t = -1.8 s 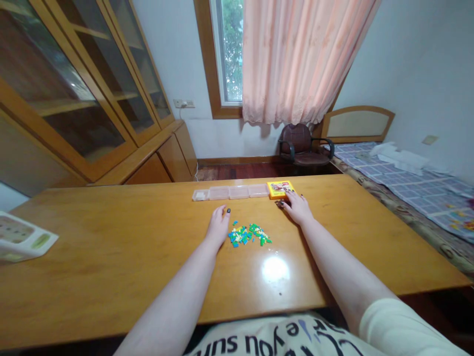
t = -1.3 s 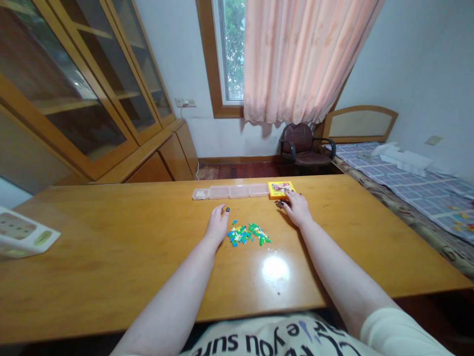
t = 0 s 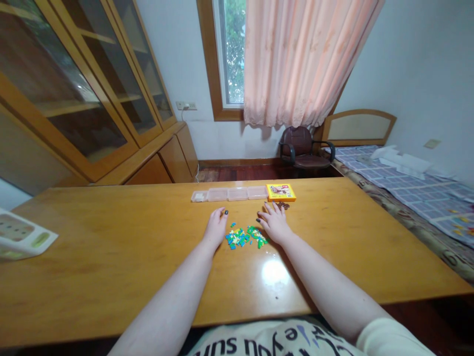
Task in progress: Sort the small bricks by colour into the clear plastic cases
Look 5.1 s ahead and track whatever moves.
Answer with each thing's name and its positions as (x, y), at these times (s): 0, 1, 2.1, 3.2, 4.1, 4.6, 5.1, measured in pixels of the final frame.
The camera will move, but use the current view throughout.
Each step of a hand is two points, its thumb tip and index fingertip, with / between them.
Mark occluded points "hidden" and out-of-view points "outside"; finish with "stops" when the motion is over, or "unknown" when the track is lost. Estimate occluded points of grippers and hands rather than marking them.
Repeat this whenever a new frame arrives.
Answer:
pile of small blue, green and white bricks: (245, 237) (245, 237) (250, 231) (246, 228) stops
left hand: (225, 213)/(226, 208) (226, 214)/(226, 209) (253, 225)/(250, 210) (237, 221)/(243, 215) (230, 217)/(235, 213) (232, 219)/(239, 210) (230, 217)/(234, 217)
right hand: (258, 220)/(258, 214) (281, 212)/(279, 209) (244, 243)/(241, 215) (257, 224)/(248, 222) (254, 223)/(250, 213) (248, 229)/(243, 213) (257, 221)/(250, 213)

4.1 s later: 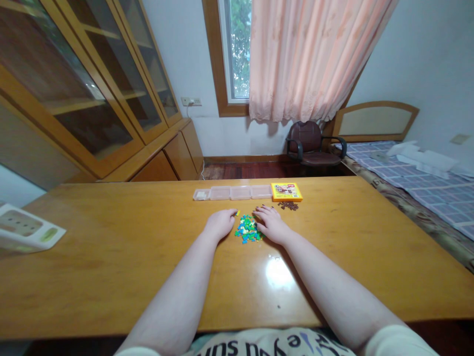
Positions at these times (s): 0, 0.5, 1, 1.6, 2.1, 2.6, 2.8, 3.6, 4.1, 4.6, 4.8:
left hand: (232, 217)/(238, 212) (234, 219)/(241, 210) (232, 217)/(236, 217) (233, 218)/(238, 218) (237, 222)/(244, 220) (235, 221)/(243, 216) (236, 220)/(243, 213) (239, 222)/(246, 216) (238, 221)/(244, 214) (236, 221)/(243, 219) (233, 218)/(237, 218)

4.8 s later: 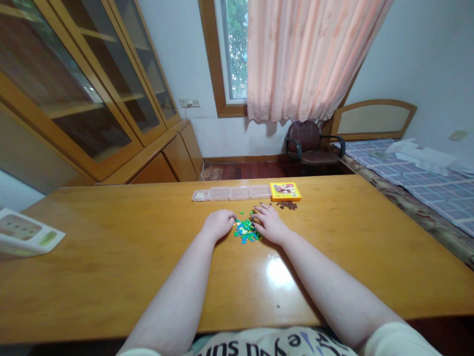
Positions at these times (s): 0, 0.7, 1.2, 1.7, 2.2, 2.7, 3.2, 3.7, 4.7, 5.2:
left hand: (232, 219)/(237, 219) (237, 223)/(243, 215) (238, 223)/(244, 216) (239, 223)/(245, 220) (238, 224)/(245, 220) (237, 222)/(242, 223) (239, 223)/(246, 219) (238, 224)/(244, 224) stops

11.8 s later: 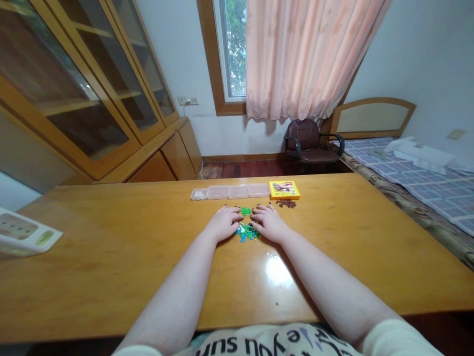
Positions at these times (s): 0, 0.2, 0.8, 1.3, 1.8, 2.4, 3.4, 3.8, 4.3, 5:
right hand: (251, 225)/(249, 218) (250, 228)/(247, 217) (257, 222)/(249, 220) (256, 230)/(246, 230) (257, 223)/(248, 220) stops

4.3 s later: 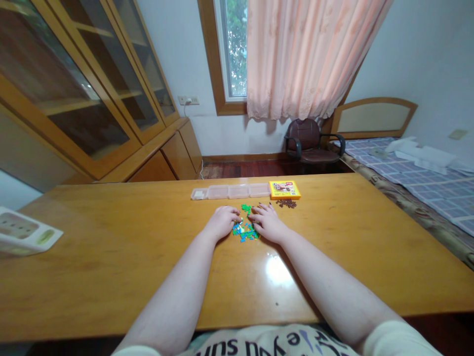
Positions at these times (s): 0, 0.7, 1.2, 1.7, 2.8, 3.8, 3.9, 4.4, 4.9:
right hand: (255, 224)/(247, 219) (258, 223)/(249, 222) (258, 224)/(251, 228) (258, 226)/(249, 229) (257, 227)/(246, 227) (253, 227)/(246, 225) (252, 227)/(246, 224) (251, 225)/(247, 224) (254, 218)/(253, 222)

